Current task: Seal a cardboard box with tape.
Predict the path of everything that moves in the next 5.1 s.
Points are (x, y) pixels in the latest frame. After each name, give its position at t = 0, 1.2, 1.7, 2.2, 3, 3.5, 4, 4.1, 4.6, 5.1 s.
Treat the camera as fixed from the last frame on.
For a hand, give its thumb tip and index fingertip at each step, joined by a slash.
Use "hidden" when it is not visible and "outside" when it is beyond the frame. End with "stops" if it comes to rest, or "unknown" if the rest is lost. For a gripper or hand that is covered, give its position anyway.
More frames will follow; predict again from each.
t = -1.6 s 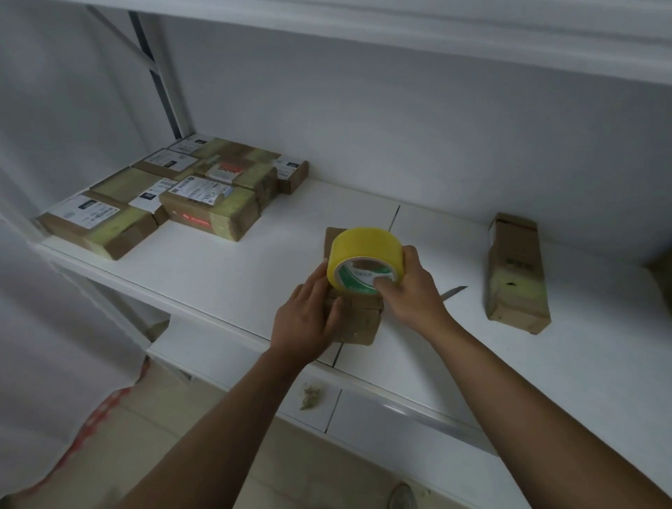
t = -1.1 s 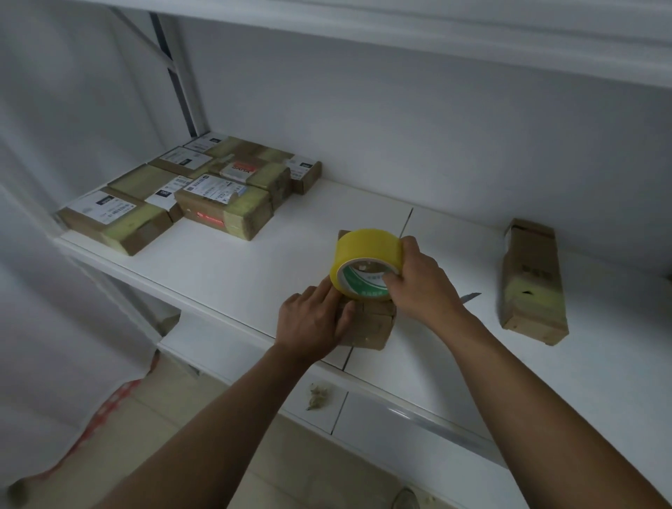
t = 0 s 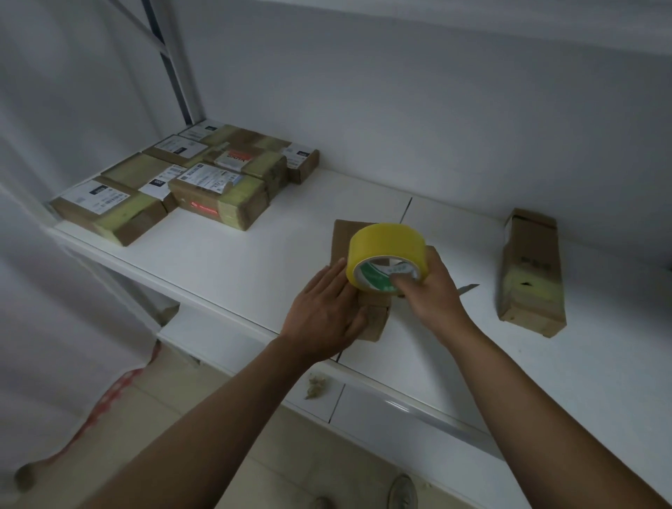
brown HYNA cardboard box: (355, 285) (359, 276) (359, 272) (361, 270) (357, 271) (325, 276) (328, 298) (330, 299) (329, 286) (330, 280)
yellow tape roll: (386, 259) (426, 263) (429, 277) (428, 272) (441, 282) (366, 263) (325, 261) (329, 258) (354, 262) (367, 261)
left hand: (364, 304)/(361, 273) (374, 313)/(356, 271) (378, 312)/(368, 269) (392, 316)/(384, 270) (387, 322)/(363, 254) (331, 292)/(310, 259) (322, 296)/(313, 283) (320, 298)/(307, 274) (336, 297)/(331, 267) (346, 314)/(328, 265)
right hand: (394, 272)/(404, 256) (437, 266)/(444, 253) (418, 291)/(444, 267) (410, 283)/(428, 268) (436, 296)/(447, 275) (366, 278)/(384, 256) (329, 278)/(352, 265) (342, 269)/(361, 259) (345, 284)/(369, 259) (380, 270)/(390, 263)

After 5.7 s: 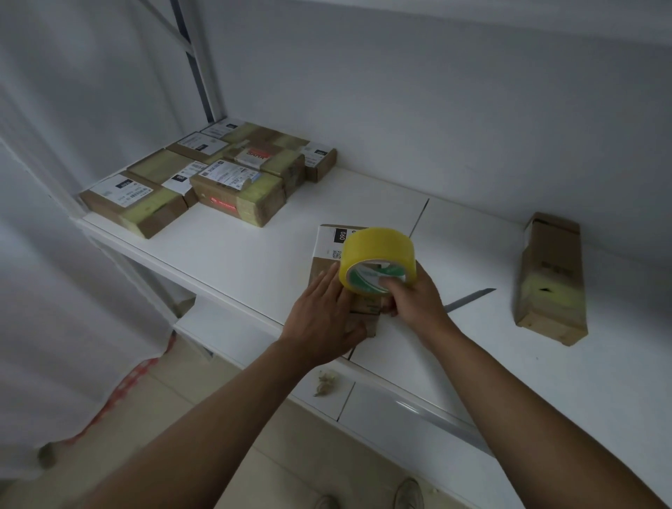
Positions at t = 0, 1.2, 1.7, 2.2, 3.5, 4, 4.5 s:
brown HYNA cardboard box: (342, 281) (346, 271) (349, 279) (340, 293) (347, 284) (346, 290) (351, 270)
yellow tape roll: (378, 261) (421, 288) (387, 254) (338, 255) (379, 260) (372, 258) (414, 280)
left hand: (367, 325)/(357, 275) (388, 323)/(376, 271) (346, 286)/(350, 257) (318, 289)/(318, 277) (343, 288)/(343, 273) (349, 292)/(347, 280) (358, 295)/(359, 274)
right hand: (382, 277)/(387, 267) (417, 301)/(421, 294) (388, 269)/(395, 257) (346, 272)/(360, 250) (368, 281)/(379, 273) (381, 275)/(392, 264) (406, 294)/(414, 283)

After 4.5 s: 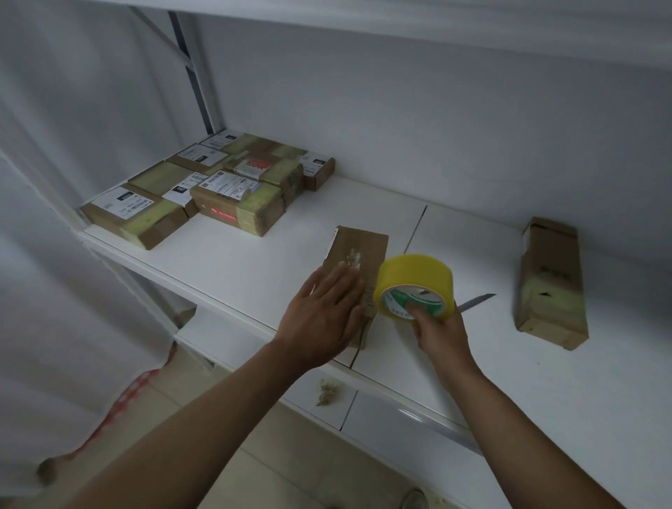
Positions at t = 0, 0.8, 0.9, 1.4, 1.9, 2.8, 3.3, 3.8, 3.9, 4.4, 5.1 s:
brown HYNA cardboard box: (351, 278) (368, 292) (363, 297) (365, 306) (371, 310) (366, 301) (368, 308) (365, 291) stops
yellow tape roll: (414, 288) (352, 255) (338, 264) (352, 269) (374, 275) (390, 278) (386, 277) (417, 283) (416, 284) (416, 284) (436, 288)
left hand: (359, 304)/(359, 283) (330, 292)/(333, 277) (333, 298)/(332, 287) (331, 303)/(329, 290) (348, 298)/(346, 273) (359, 329)/(352, 285) (362, 335)/(356, 287) (370, 335)/(358, 287) (370, 334)/(358, 287) (375, 338)/(374, 284) (381, 333)/(368, 290)
right hand: (406, 301)/(414, 290) (358, 274)/(375, 257) (344, 280)/(362, 262) (365, 281)/(380, 259) (370, 294)/(392, 276) (390, 295)/(405, 278) (401, 291)/(413, 284) (410, 297)/(428, 276) (410, 298)/(428, 275) (414, 295)/(429, 277) (450, 297)/(454, 295)

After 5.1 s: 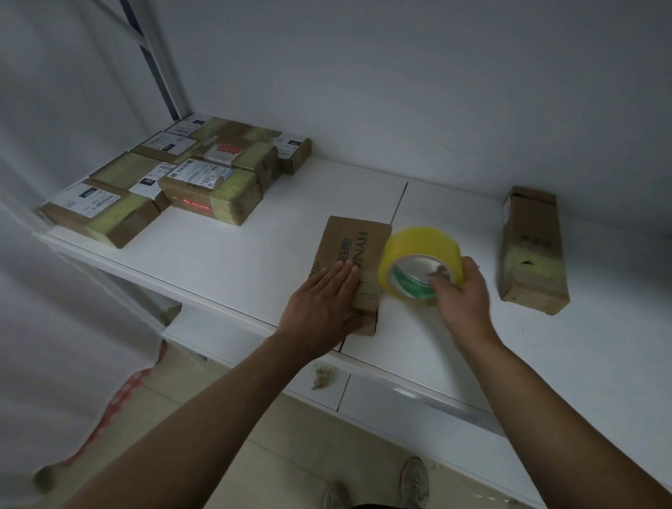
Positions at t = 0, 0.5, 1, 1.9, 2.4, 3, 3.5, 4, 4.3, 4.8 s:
brown HYNA cardboard box: (351, 271) (354, 270) (351, 270) (319, 259) (325, 281) (329, 286) (328, 285) (328, 281) (326, 282) (333, 264)
yellow tape roll: (420, 265) (433, 290) (423, 296) (372, 261) (331, 242) (345, 249) (339, 246) (351, 249) (347, 248) (385, 258)
left hand: (367, 315)/(351, 273) (386, 319)/(367, 259) (380, 320)/(364, 276) (328, 284)/(309, 240) (296, 275)/(307, 257) (301, 277)/(310, 259) (332, 290)/(319, 262) (338, 293)/(331, 257) (341, 296)/(331, 268) (349, 305)/(346, 260)
right hand: (434, 274)/(438, 271) (444, 300)/(448, 289) (430, 305)/(435, 290) (378, 275)/(386, 266) (339, 263)/(359, 257) (362, 257)/(378, 245) (341, 263)/(363, 253) (352, 267)/(371, 252) (354, 263)/(374, 253) (374, 276)/(399, 248)

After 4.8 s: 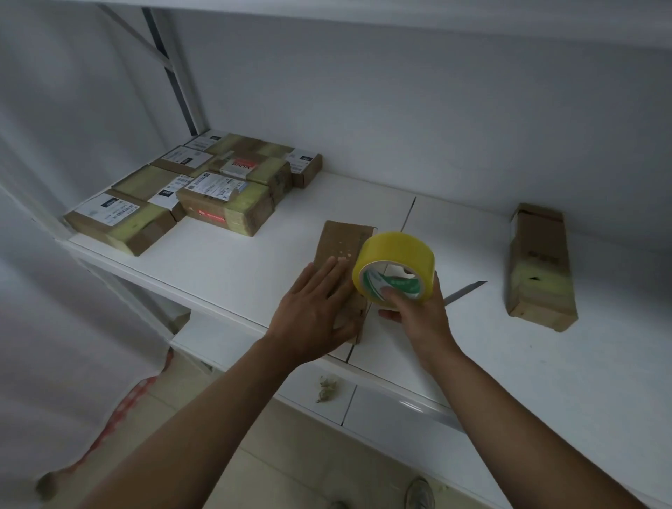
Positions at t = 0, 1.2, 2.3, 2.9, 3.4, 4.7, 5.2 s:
yellow tape roll: (394, 270) (430, 314) (485, 357) stops
slim metal utility knife: (462, 292) (462, 292) hidden (477, 286) (431, 255) (407, 257) (405, 256)
left hand: (357, 316)/(355, 272) (371, 304)/(360, 274) (378, 277)/(355, 243) (379, 275)/(356, 243) (379, 273)/(357, 245) (345, 271)/(354, 245) (345, 271)/(354, 245)
right hand: (383, 287)/(407, 261) (435, 327)/(449, 302) (440, 279)/(433, 276) (430, 318)/(436, 294) (438, 264)/(435, 246) (413, 238)/(408, 243) (412, 238)/(408, 242)

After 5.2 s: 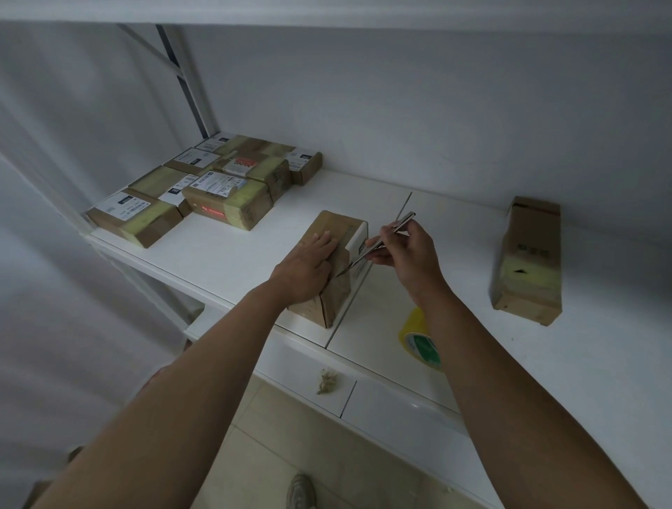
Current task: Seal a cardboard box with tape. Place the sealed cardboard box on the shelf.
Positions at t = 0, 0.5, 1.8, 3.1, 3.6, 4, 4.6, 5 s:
brown HYNA cardboard box: (327, 267) (328, 266) (321, 263) (317, 268) (316, 257) (261, 242) (169, 202) (176, 197)
slim metal utility knife: (376, 245) (408, 224) (399, 264) stops
left hand: (323, 260)/(335, 236) (330, 258)/(334, 236) (335, 270)/(328, 233) (299, 258)/(291, 273) (281, 239)/(284, 258) (242, 254)/(265, 247) (148, 202)/(176, 201) (135, 185)/(176, 194)
right hand: (385, 228)/(383, 233) (407, 226)/(402, 235) (363, 301)/(367, 304) (324, 260)/(335, 267) (333, 267)/(328, 264) (294, 267)/(287, 249) (163, 217)/(182, 209) (166, 216)/(178, 219)

